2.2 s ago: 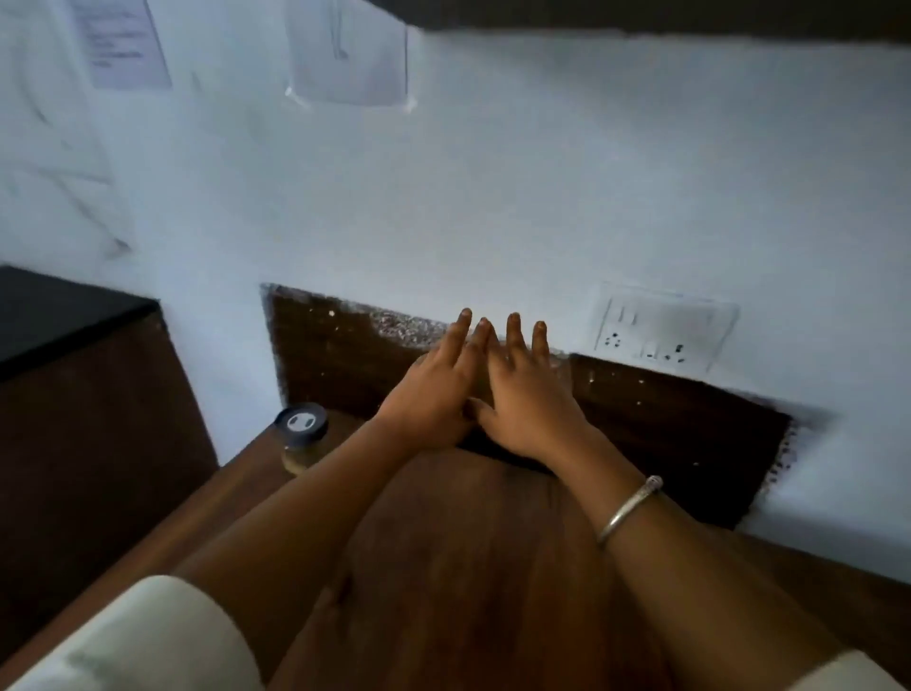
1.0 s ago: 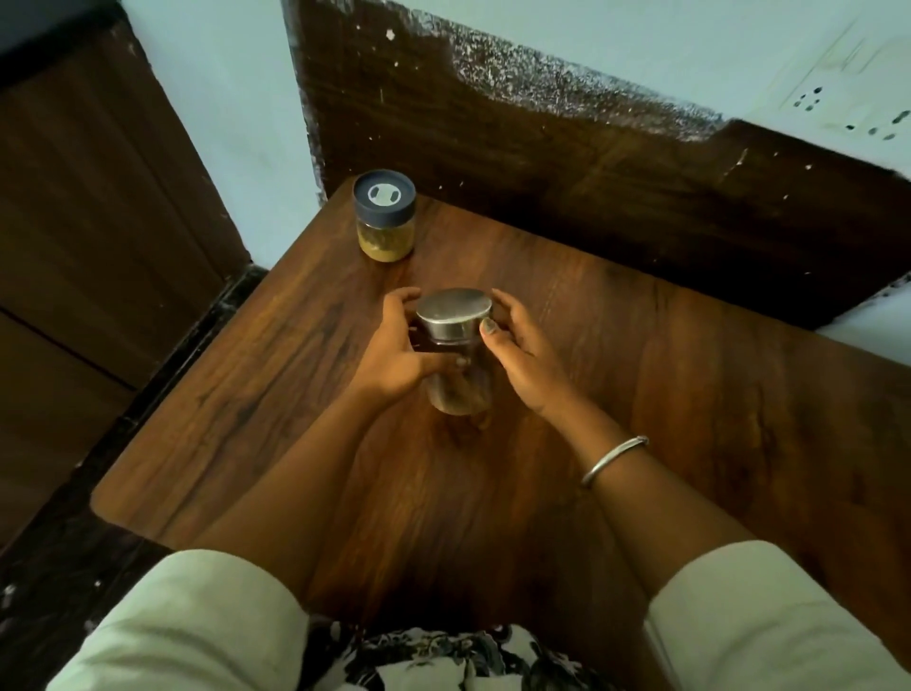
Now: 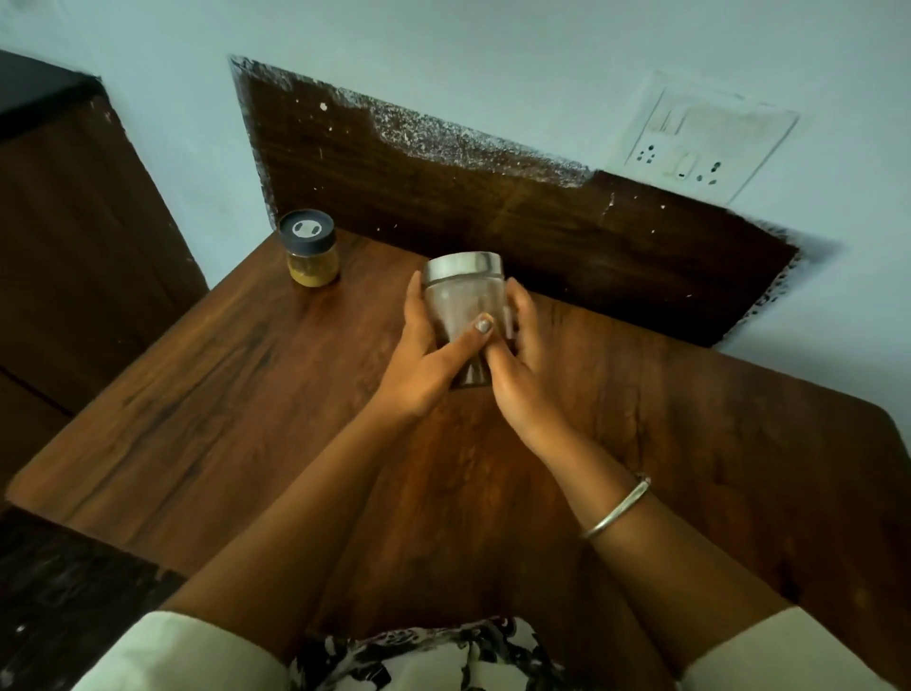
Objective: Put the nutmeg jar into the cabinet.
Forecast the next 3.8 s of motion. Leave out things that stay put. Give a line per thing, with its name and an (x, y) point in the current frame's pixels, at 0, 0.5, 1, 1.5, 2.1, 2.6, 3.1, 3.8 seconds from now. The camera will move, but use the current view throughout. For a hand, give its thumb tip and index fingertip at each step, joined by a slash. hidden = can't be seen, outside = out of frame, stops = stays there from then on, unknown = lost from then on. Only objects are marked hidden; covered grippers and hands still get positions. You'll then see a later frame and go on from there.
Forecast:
steel-lidded glass jar with overwritten Cinnamon label: (467, 313) (631, 333) (751, 348) (766, 358) outside outside hidden hidden
left hand: (480, 321)/(422, 265) (599, 330)/(556, 260) (712, 398)/(639, 264) (703, 417)/(652, 266) (799, 407)/(779, 228) outside unknown
right hand: (477, 319)/(499, 274) (612, 341)/(656, 285) (693, 388)/(738, 298) (700, 422)/(747, 307) (810, 413)/(893, 274) outside unknown

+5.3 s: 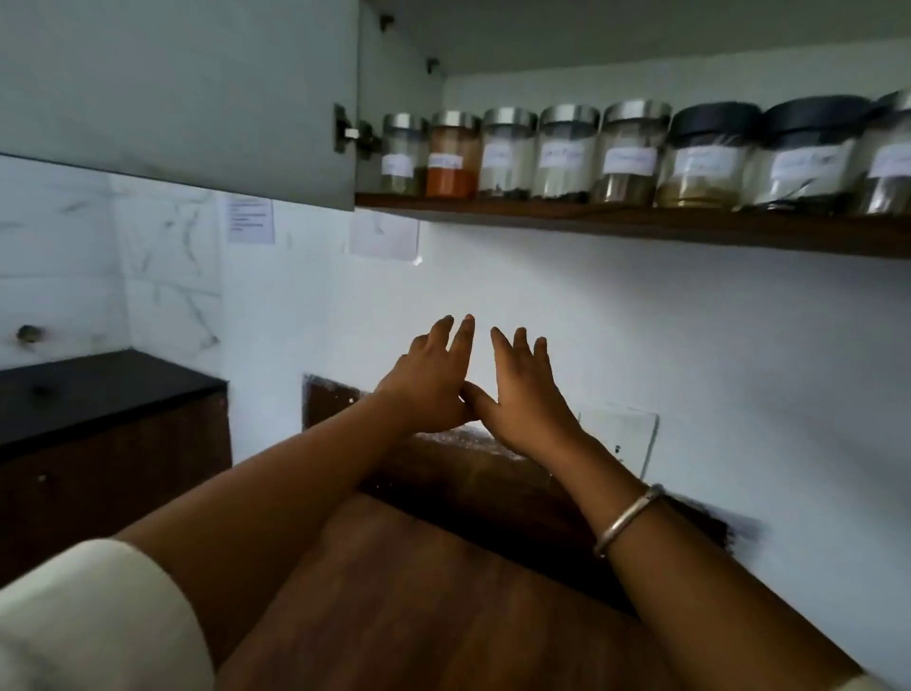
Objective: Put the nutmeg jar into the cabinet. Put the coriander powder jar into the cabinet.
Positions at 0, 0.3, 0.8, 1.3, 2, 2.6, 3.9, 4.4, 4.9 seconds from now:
dark-lidded coriander powder jar: (297, 499) (297, 499) (297, 499) (297, 499) (297, 495) (283, 499) (610, 592) (646, 537) (624, 481)
left hand: (474, 404)/(466, 313) (306, 511)/(293, 410) (224, 556)/(217, 476) (269, 518)/(264, 469) (294, 521)/(282, 471) (289, 536)/(257, 466) (588, 639)/(566, 504) (600, 528)/(610, 495) (628, 541)/(579, 436)
right hand: (459, 379)/(496, 324) (292, 489)/(339, 420) (224, 533)/(263, 486) (271, 519)/(307, 487) (285, 506)/(323, 478) (268, 508)/(322, 474) (589, 583)/(683, 535) (636, 550)/(672, 501) (622, 518)/(677, 465)

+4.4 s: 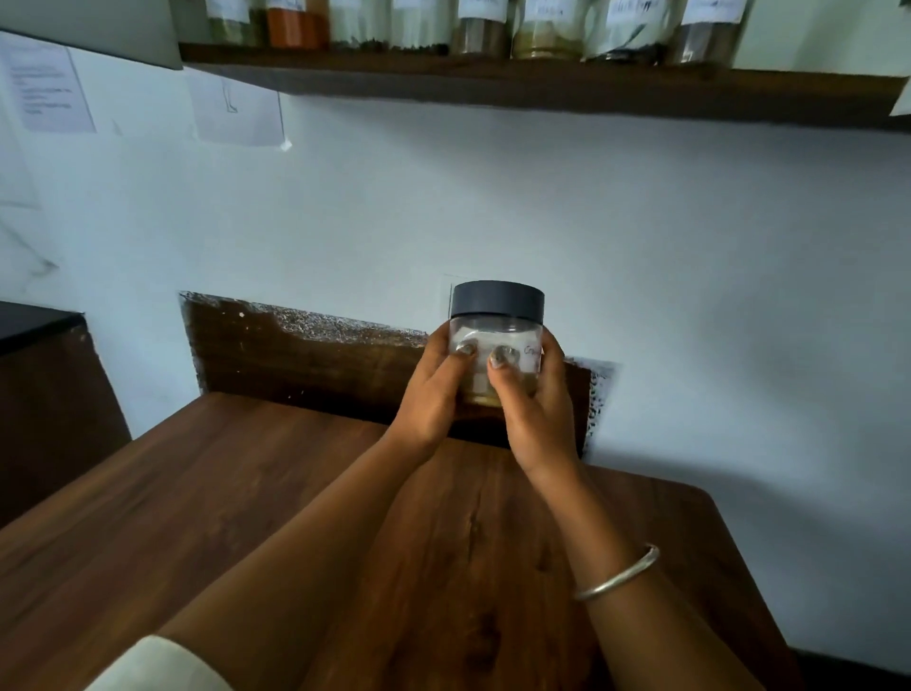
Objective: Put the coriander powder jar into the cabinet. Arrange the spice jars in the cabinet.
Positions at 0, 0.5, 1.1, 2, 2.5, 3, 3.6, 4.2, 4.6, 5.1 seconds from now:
dark-lidded coriander powder jar: (495, 342) (487, 309) (523, 273) (781, 52) (833, 5) (805, 7) (796, 11) (797, 13) (797, 13) hidden
left hand: (467, 350)/(476, 325) (491, 359)/(450, 283) (506, 320)/(485, 253) (754, 112)/(731, 46) (802, 65)/(792, 13) (787, 72)/(781, 8) (750, 107)/(774, 42) (581, 130)/(589, 36) (356, 112)/(352, 16) (234, 91)/(217, 10)
right hand: (489, 355)/(523, 322) (482, 338)/(529, 294) (506, 311)/(566, 257) (742, 102)/(853, 33) (811, 49)/outside (782, 71)/(835, 27) (746, 97)/(831, 25) (574, 111)/(615, 40) (344, 96)/(375, 34) (216, 68)/(245, 16)

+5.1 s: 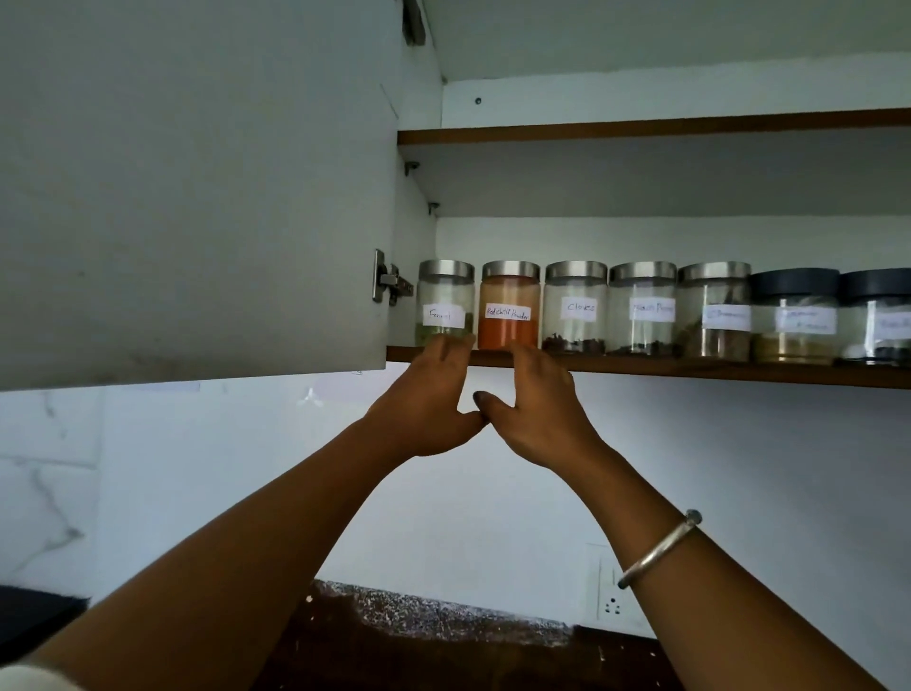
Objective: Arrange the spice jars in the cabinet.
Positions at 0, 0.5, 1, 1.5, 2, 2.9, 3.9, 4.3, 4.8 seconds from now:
steel-lidded fennel jar: (444, 303) (444, 303) (443, 310) (444, 318) (449, 324) (453, 329) (457, 318) stops
steel-lidded red chilli powder jar: (508, 305) (508, 305) (501, 311) (492, 318) (487, 324) (484, 323) (507, 334) stops
left hand: (491, 410)/(477, 333) (455, 298)/(454, 247) (445, 260)/(452, 253) (445, 276)/(446, 272) (447, 292)/(444, 289) (449, 307)/(449, 297) (468, 310)/(462, 298) (537, 293)/(538, 248) (572, 310)/(589, 251)
right hand: (475, 388)/(502, 336) (501, 304)/(505, 252) (496, 273)/(495, 258) (481, 280)/(492, 277) (477, 292)/(488, 293) (487, 307)/(490, 305) (467, 313)/(471, 278) (540, 270)/(544, 241) (649, 294)/(638, 253)

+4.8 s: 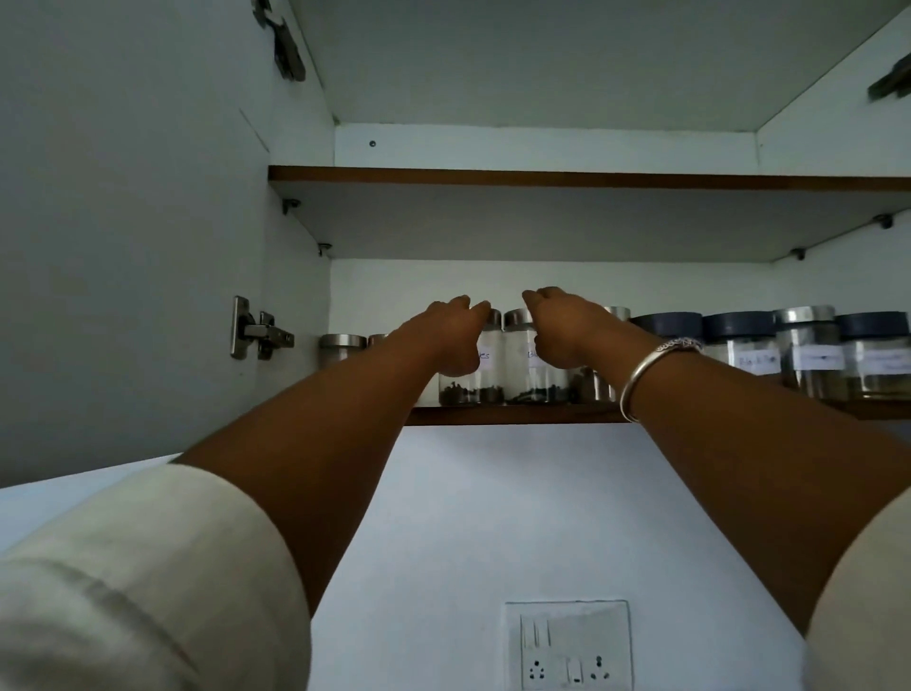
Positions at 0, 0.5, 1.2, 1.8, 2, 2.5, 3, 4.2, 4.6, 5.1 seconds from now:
steel-lidded cloves jar: (471, 359) (462, 361) (444, 368) (437, 367) (437, 367) (439, 356) stops
steel-lidded black pepper jar: (537, 358) (524, 362) (493, 368) (482, 368) (482, 367) (489, 359) stops
steel-lidded cinnamon jar: (605, 356) (605, 356) (605, 356) (605, 356) (605, 356) (605, 356) (605, 356) (574, 365) (552, 369) (536, 369)
dark-lidded garam masala jar: (668, 331) (668, 331) (668, 331) (668, 331) (668, 331) (668, 331) (668, 331) (618, 365) (587, 367) (568, 363)
left hand: (469, 357)/(483, 296) (456, 320)/(471, 309) (432, 337)/(443, 336) (428, 344)/(431, 340) (427, 346)/(429, 344) (458, 378)/(467, 330) (545, 381)/(546, 320) (572, 331)/(572, 327) (549, 339)/(550, 333) (539, 349)/(535, 340)
right hand: (543, 339)/(530, 298) (528, 338)/(525, 323) (494, 338)/(501, 341) (492, 353)/(489, 346) (493, 350)/(490, 343) (485, 360)/(471, 342) (564, 360)/(549, 321) (644, 341)/(633, 332) (608, 346)/(605, 341) (592, 357)/(591, 353)

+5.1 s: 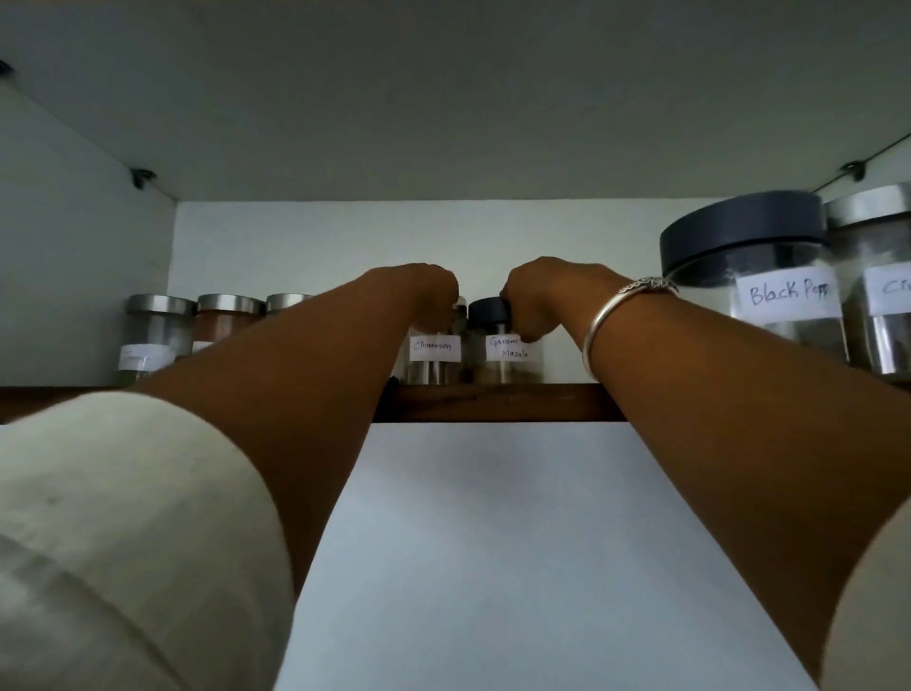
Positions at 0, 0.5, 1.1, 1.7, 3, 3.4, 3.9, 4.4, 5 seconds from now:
steel-lidded glass jar with overwritten Cinnamon label: (880, 282) (880, 282) (880, 282) (884, 295) (662, 346) (657, 350) hidden hidden hidden
steel-lidded cinnamon jar: (434, 345) (447, 321) (447, 321) (447, 321) (447, 321) (447, 321) (448, 348) (456, 356) hidden
dark-lidded black pepper jar: (754, 282) (754, 282) (754, 282) (760, 307) (585, 346) stops
left hand: (437, 313)/(441, 303) (456, 329)/(472, 283) (586, 273)/(606, 207) (798, 276)/(810, 188) (592, 320)/(587, 320) (594, 320)/(590, 315) (454, 309)/(449, 296) (456, 313)/(451, 309) (509, 310)/(500, 271)
right hand: (520, 325)/(520, 319) (516, 330)/(500, 279) (675, 257)/(627, 199) outside/(875, 183) (669, 321)/(678, 324) (659, 324)/(640, 304) (527, 318)/(502, 295) (511, 317)/(484, 301) (536, 328)/(507, 272)

